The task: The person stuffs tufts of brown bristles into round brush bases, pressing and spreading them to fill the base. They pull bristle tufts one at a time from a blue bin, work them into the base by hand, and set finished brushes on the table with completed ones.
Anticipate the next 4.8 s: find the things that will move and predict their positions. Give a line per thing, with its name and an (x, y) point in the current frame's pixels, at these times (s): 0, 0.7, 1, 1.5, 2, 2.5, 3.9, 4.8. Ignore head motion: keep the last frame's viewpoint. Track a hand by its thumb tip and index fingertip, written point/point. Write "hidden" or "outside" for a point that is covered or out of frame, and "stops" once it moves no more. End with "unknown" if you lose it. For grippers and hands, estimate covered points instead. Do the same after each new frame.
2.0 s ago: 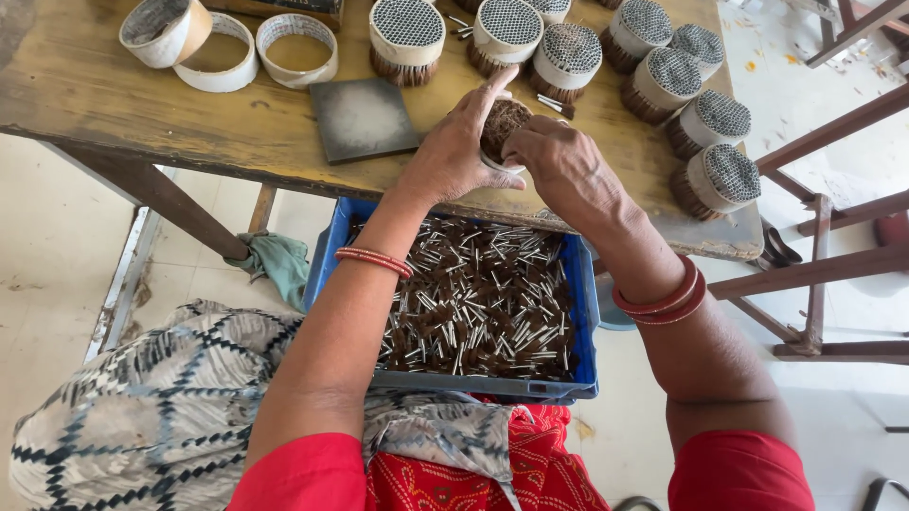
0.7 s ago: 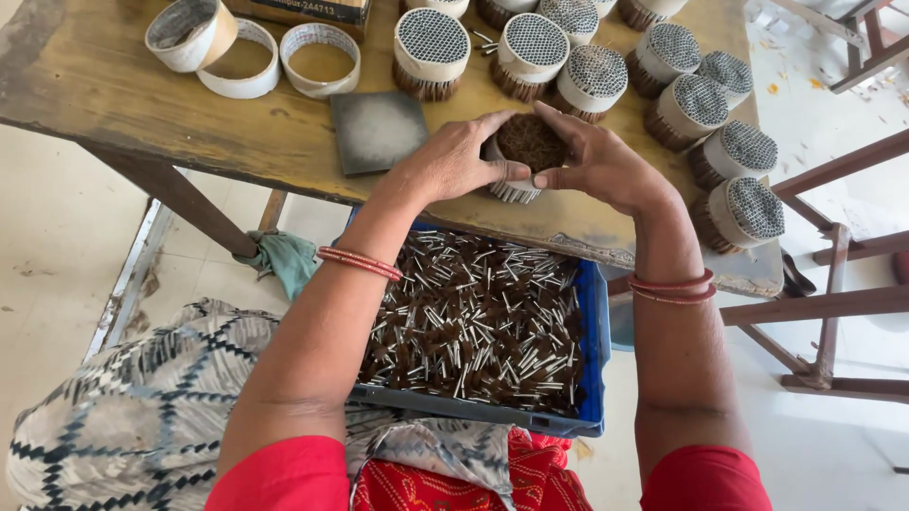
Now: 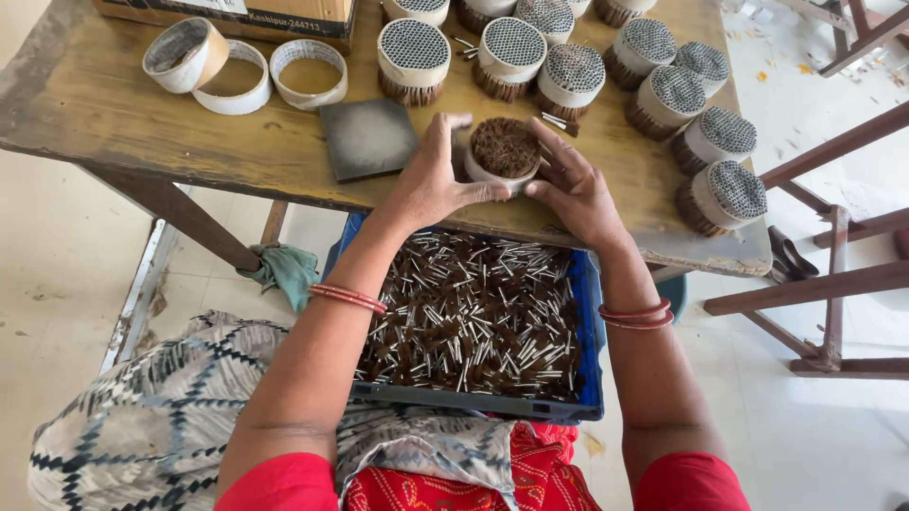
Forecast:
round brown bristle bundle in white ring: (503, 156) (511, 156) (519, 167) (502, 134) (504, 151) (508, 164) (495, 148) (483, 162)
left hand: (506, 193)/(466, 116) (524, 199)/(516, 110) (533, 223)/(498, 80) (531, 177)/(452, 69) (523, 187)/(499, 97) (522, 218)/(516, 88) (519, 201)/(451, 70) (479, 189)/(473, 114)
right hand: (526, 189)/(531, 124) (519, 192)/(512, 144) (543, 170)/(597, 85) (606, 121)/(580, 83) (492, 213)/(540, 110) (541, 187)/(562, 104) (513, 166)/(573, 57) (482, 204)/(487, 105)

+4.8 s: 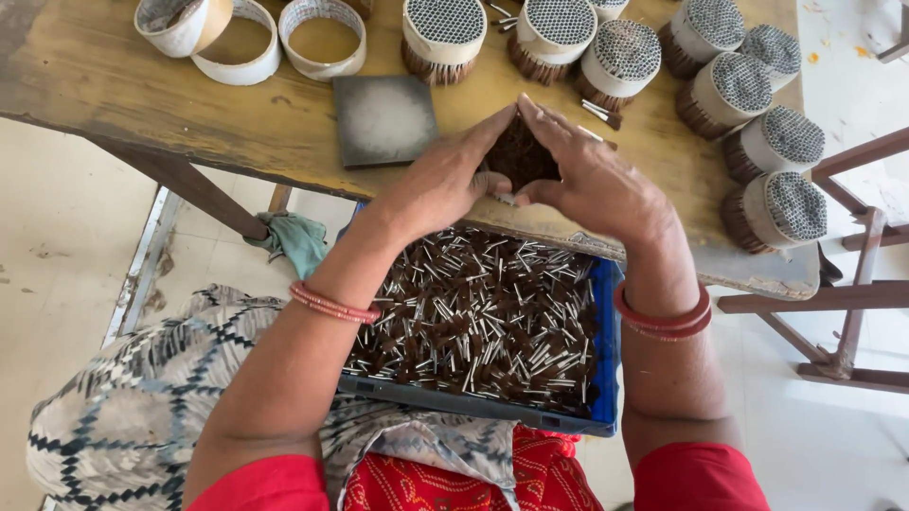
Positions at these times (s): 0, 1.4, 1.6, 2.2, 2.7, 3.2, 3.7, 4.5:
round brown bristle bundle in white ring: (518, 156) (527, 142) (521, 141) (514, 146) (496, 135) (508, 125) (499, 138) (426, 91)
left hand: (512, 186)/(513, 100) (495, 185)/(506, 85) (499, 174)/(498, 93) (469, 165)/(504, 95) (473, 180)/(480, 90) (465, 152)/(497, 68) (475, 188)/(484, 92) (459, 145)/(407, 50)
right hand: (514, 203)/(530, 91) (533, 192)/(540, 98) (531, 187)/(543, 103) (508, 201)/(524, 98) (497, 187)/(512, 95) (503, 182)/(545, 67) (491, 195)/(505, 99) (517, 198)/(502, 157)

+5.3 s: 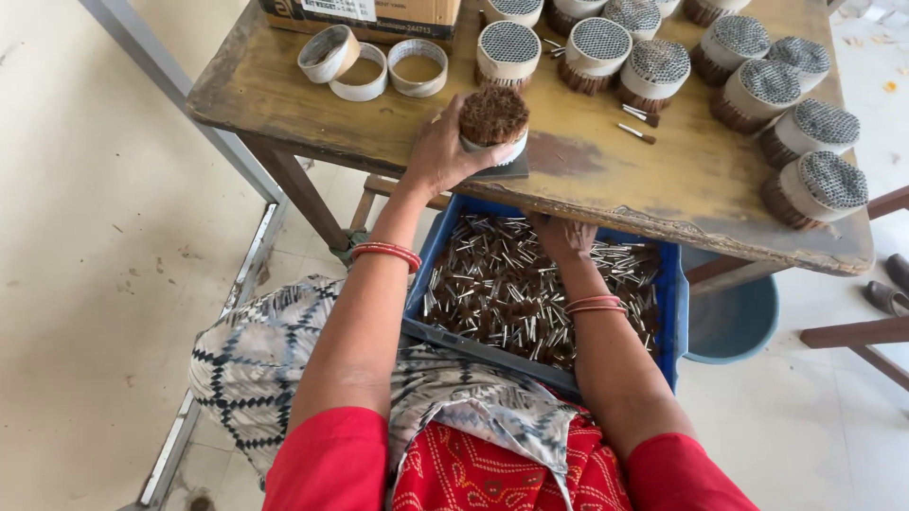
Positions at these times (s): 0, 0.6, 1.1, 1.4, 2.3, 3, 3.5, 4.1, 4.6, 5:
round brown bristle bundle in white ring: (493, 125) (508, 62) (475, 117) (468, 134) (490, 139) stops
left hand: (510, 155)/(483, 96) (540, 114)/(498, 11) (501, 140)/(455, 81) (493, 160)/(428, 81) (324, 276)/(324, 245) (214, 404)/(225, 386) (210, 178)/(192, 178) (264, 184)/(228, 177) (300, 251)/(301, 241) (309, 254)/(299, 245)
right hand: (524, 208)/(552, 185) (501, 221)/(530, 190) (505, 228)/(526, 196) (502, 228)/(525, 190) (498, 226)/(526, 189) (502, 225)/(536, 183) (516, 225)/(557, 176) (506, 217)/(551, 172) (502, 217)/(540, 178) (492, 219)/(521, 177)

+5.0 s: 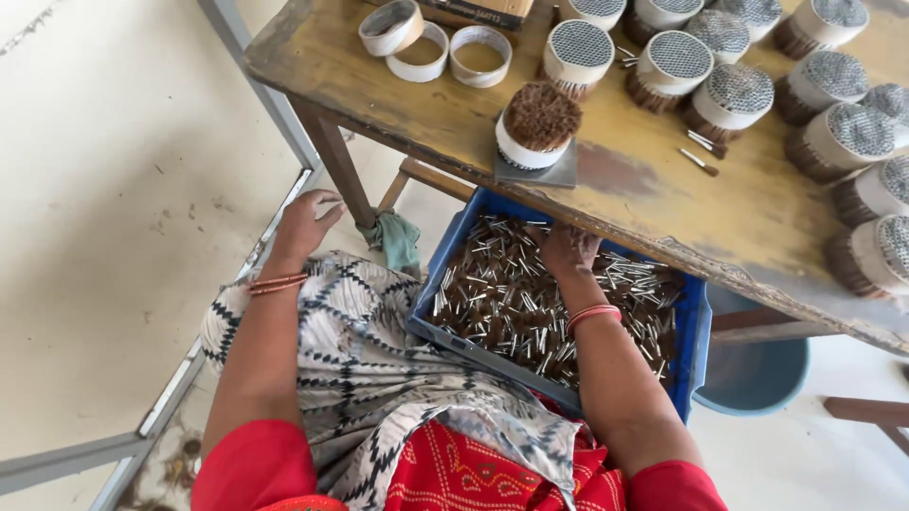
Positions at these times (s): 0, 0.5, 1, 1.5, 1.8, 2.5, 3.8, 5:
round brown bristle bundle in white ring: (537, 126) (537, 126) (537, 126) (537, 126) (567, 141) (573, 93) (608, 107) (571, 110)
left hand: (346, 219)/(340, 208) (394, 282)/(391, 267) (395, 280)/(392, 264) (542, 195)/(511, 95) (579, 188)/(560, 82) (620, 154)/(592, 70) (621, 169)/(610, 69) (598, 156)/(572, 70)
right hand: (527, 228)/(564, 196) (537, 243)/(576, 210) (540, 246)/(582, 211) (536, 255)/(574, 222) (536, 251)/(572, 225) (535, 247)/(569, 225) (546, 246)/(580, 221) (545, 246)/(578, 221)

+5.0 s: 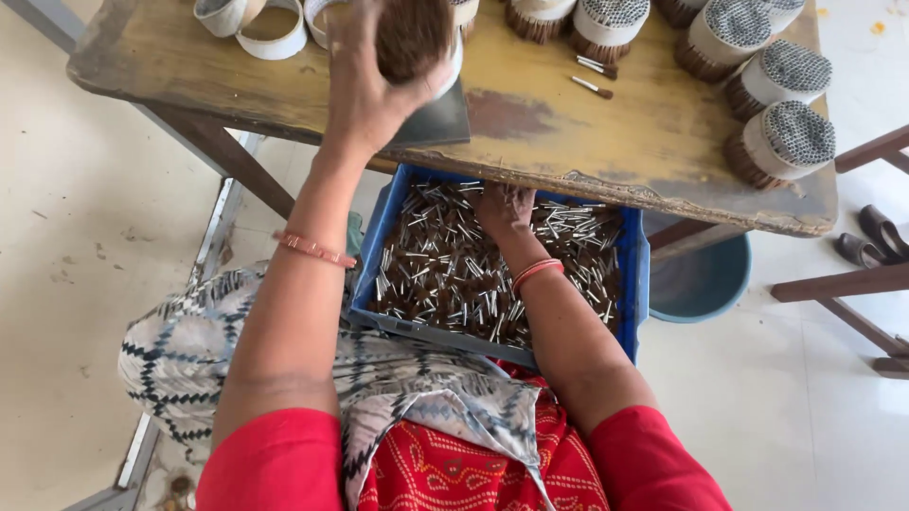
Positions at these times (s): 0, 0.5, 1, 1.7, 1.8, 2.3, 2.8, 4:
round brown bristle bundle in white ring: (419, 43) (431, 80) (410, 83) (381, 86) (383, 82) (393, 63) (418, 48) (354, 31)
left hand: (460, 90)/outside (460, 118)/(415, 23) unknown
right hand: (469, 194)/(495, 157) (464, 197)/(489, 158) (464, 193)/(490, 157) (460, 184)/(466, 161) (459, 182)/(464, 158) (460, 185)/(473, 157) (462, 191)/(484, 159) (458, 192)/(482, 162)

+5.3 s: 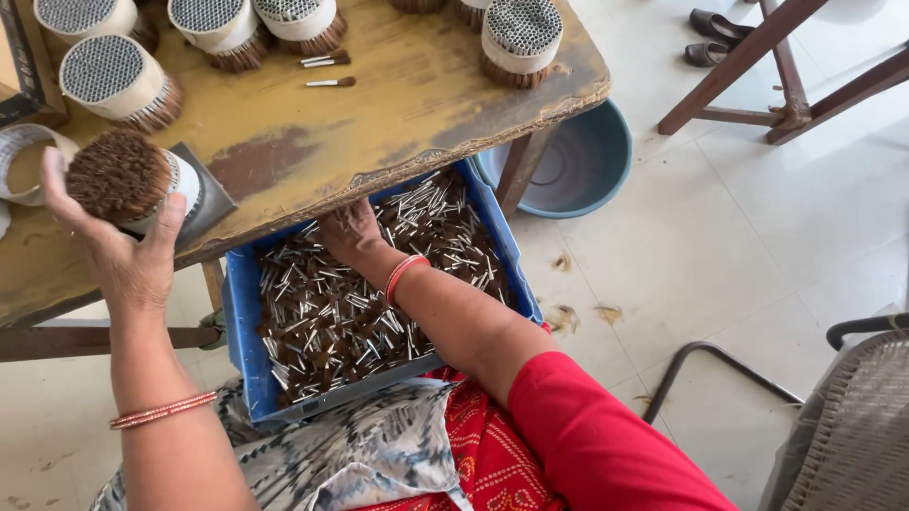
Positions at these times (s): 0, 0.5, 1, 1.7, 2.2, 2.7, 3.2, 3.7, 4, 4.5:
round brown bristle bundle in white ring: (132, 182) (159, 186) (127, 153) (99, 147) (181, 170) (160, 163) (145, 138) (187, 176) (178, 157) (145, 155)
left hand: (182, 213)/(53, 163) (222, 205)/(119, 149) (217, 176)/(114, 122) (227, 180)/(107, 119) (234, 198)/(134, 143) (228, 187)/(96, 138) (237, 174)/(131, 129) (244, 201)/(141, 135) (227, 168)/(127, 132) (207, 203)/(102, 124)
right hand: (315, 229)/(315, 191) (318, 243)/(324, 200) (326, 238)/(331, 193) (327, 237)/(330, 194) (325, 235)/(331, 190) (329, 235)/(333, 188) (331, 236)/(336, 188) stops

